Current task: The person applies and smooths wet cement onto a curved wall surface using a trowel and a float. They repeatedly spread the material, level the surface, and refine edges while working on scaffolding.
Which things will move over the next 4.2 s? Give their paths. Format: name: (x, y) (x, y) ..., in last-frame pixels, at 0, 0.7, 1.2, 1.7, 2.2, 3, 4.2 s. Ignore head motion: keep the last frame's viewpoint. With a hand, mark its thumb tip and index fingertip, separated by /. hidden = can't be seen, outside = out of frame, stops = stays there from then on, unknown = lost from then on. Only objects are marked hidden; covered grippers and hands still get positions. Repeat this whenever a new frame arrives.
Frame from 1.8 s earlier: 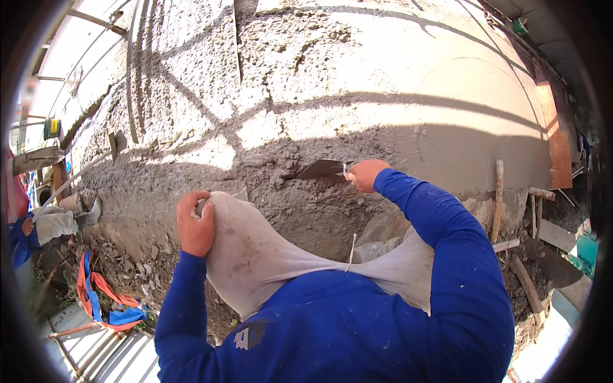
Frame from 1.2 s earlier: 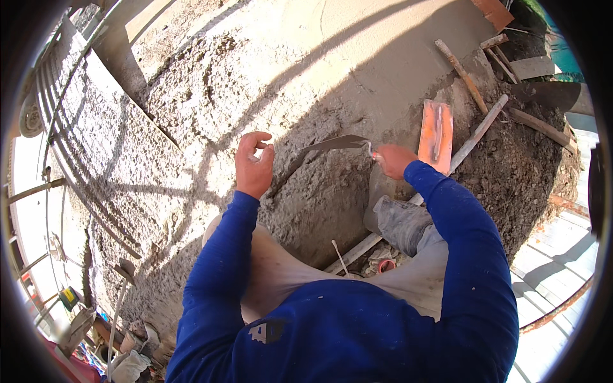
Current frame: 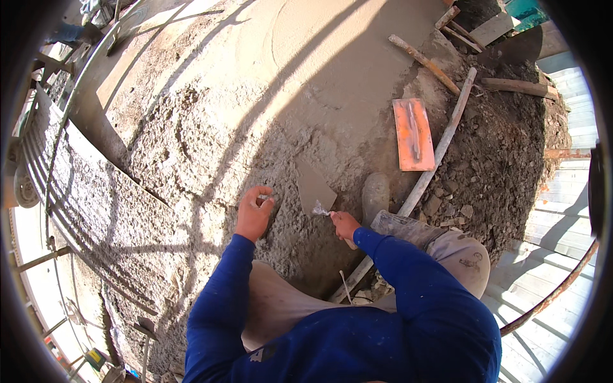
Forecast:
pointed steel trowel with wooden handle: (318, 198) (325, 157) (347, 132) (288, 189) (342, 152) (309, 189) (297, 223)
left hand: (271, 201)/(269, 195) (276, 211)/(274, 203) (275, 215)/(274, 206) (279, 215)/(277, 205) (277, 224)/(276, 214) (282, 217)/(281, 207) (288, 209)/(285, 198)
right hand: (333, 210)/(335, 222) (344, 165)/(351, 166) (360, 145)/(368, 142) (313, 199)/(314, 192) (349, 175)/(355, 172) (328, 203)/(335, 203) (317, 226)/(318, 216)

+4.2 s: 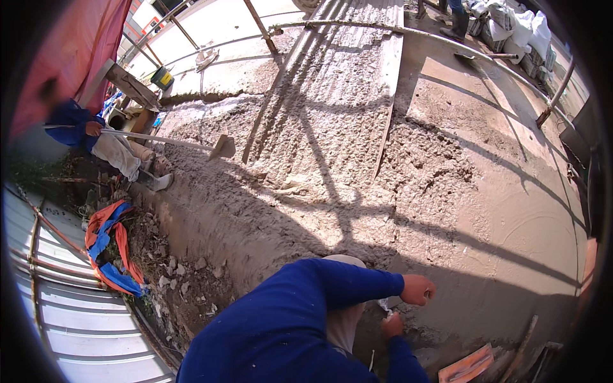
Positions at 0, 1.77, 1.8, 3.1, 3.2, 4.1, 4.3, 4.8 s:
pointed steel trowel with wooden handle: (383, 303) (380, 308) (380, 308) (462, 316) (454, 319) (471, 283) (489, 278) (441, 297)
left hand: (422, 304)/(427, 298) (415, 242)/(417, 238) (415, 242)/(418, 239) (426, 264)/(430, 262) (428, 267)/(432, 265) (427, 290)/(428, 290) (449, 299)/(455, 299) (408, 304)/(413, 296)
right hand: (384, 321)/(392, 318) (381, 327)/(385, 330) (381, 327)/(385, 330) (445, 334)/(449, 338) (434, 331)/(436, 335) (449, 291)/(445, 289) (466, 293)/(461, 288) outside

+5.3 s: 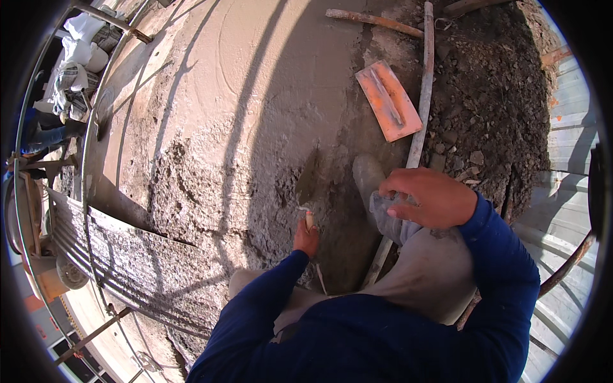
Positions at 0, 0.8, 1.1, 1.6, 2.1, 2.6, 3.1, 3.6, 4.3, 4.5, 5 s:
pointed steel trowel with wooden handle: (306, 191) (300, 205) (298, 206) (285, 198) (270, 194) (291, 191) (300, 188) (250, 202) (298, 177) (308, 173) (314, 183)
left hand: (313, 226)/(306, 221) (310, 239)/(303, 239) (305, 241)/(299, 242) (296, 232)/(290, 232) (288, 226)/(283, 228) (295, 229)/(289, 231) (305, 225)/(298, 226) (255, 229)/(252, 234) (303, 218)/(297, 217) (309, 209)/(307, 208) (307, 211)/(305, 213)
right hand: (393, 215)/(389, 197) (374, 222)/(368, 201) (367, 222)/(361, 201) (368, 223)/(363, 202) (369, 220)/(363, 200) (371, 221)/(364, 199) (369, 221)/(363, 199) (374, 219)/(369, 197) (380, 220)/(375, 198) stops

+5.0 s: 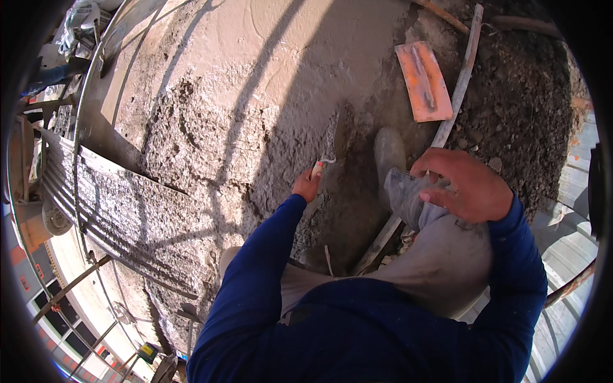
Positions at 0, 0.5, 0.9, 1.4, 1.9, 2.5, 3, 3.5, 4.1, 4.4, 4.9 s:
pointed steel trowel with wooden handle: (330, 146) (285, 160) (301, 181) (290, 168) (255, 168) (246, 159) (319, 105) (381, 85) (332, 110) (350, 89) (331, 91)
left hand: (318, 174)/(314, 176) (267, 189)/(265, 192) (275, 200)/(271, 199) (267, 189)/(261, 189) (240, 192)/(234, 201) (239, 186)/(238, 193) (323, 166)/(316, 151) (320, 226)/(320, 209) (326, 226)/(328, 216) (328, 227)/(330, 217) (329, 229)/(333, 216)
right hand: (425, 199)/(422, 174) (418, 198)/(415, 173) (424, 199)/(420, 173) (420, 194)/(415, 170) (436, 191)/(429, 169) (421, 191)/(416, 171) (308, 145)/(312, 151) (368, 106)/(374, 107) (325, 145)/(334, 138) (340, 119)/(348, 112) (328, 129)/(336, 120)

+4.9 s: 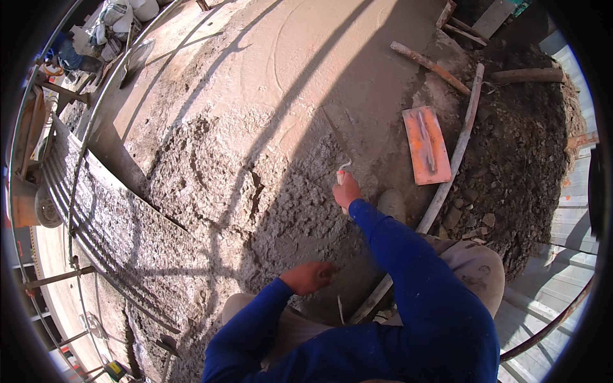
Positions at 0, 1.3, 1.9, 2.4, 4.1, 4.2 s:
pointed steel trowel with wooden handle: (341, 151) (328, 176) (320, 175) (282, 219) (258, 191) (257, 190)
left hand: (330, 283)/(334, 271) (327, 293)/(329, 286) (322, 299)/(319, 295) (323, 299)/(320, 295) (319, 312)/(315, 304) (320, 314)/(317, 305)
right hand: (335, 188)/(342, 180) (317, 211)/(324, 204) (308, 211)/(314, 204) (299, 252)/(301, 241) (274, 194)/(281, 184) (275, 194)/(282, 185)

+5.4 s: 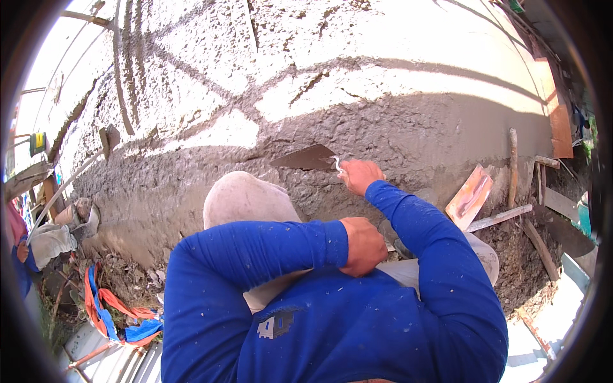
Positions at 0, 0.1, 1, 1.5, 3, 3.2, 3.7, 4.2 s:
pointed steel trowel with wooden handle: (319, 159) (337, 152) (410, 146) (400, 165) (423, 157) (388, 153) (371, 150) (414, 123)
left hand: (362, 267)/(362, 257) (362, 268)/(363, 258) (362, 269)/(365, 258) (354, 265)/(354, 258) (355, 266)/(359, 258) (357, 265)/(358, 256) (356, 260)/(356, 248) (355, 257)/(354, 245)
right hand: (341, 176)/(346, 170) (364, 171)/(368, 165) (413, 174)/(420, 173) (376, 176)/(385, 176) (398, 164)/(402, 166) (370, 168)/(378, 166) (340, 160)/(350, 161) (386, 133)/(393, 133)

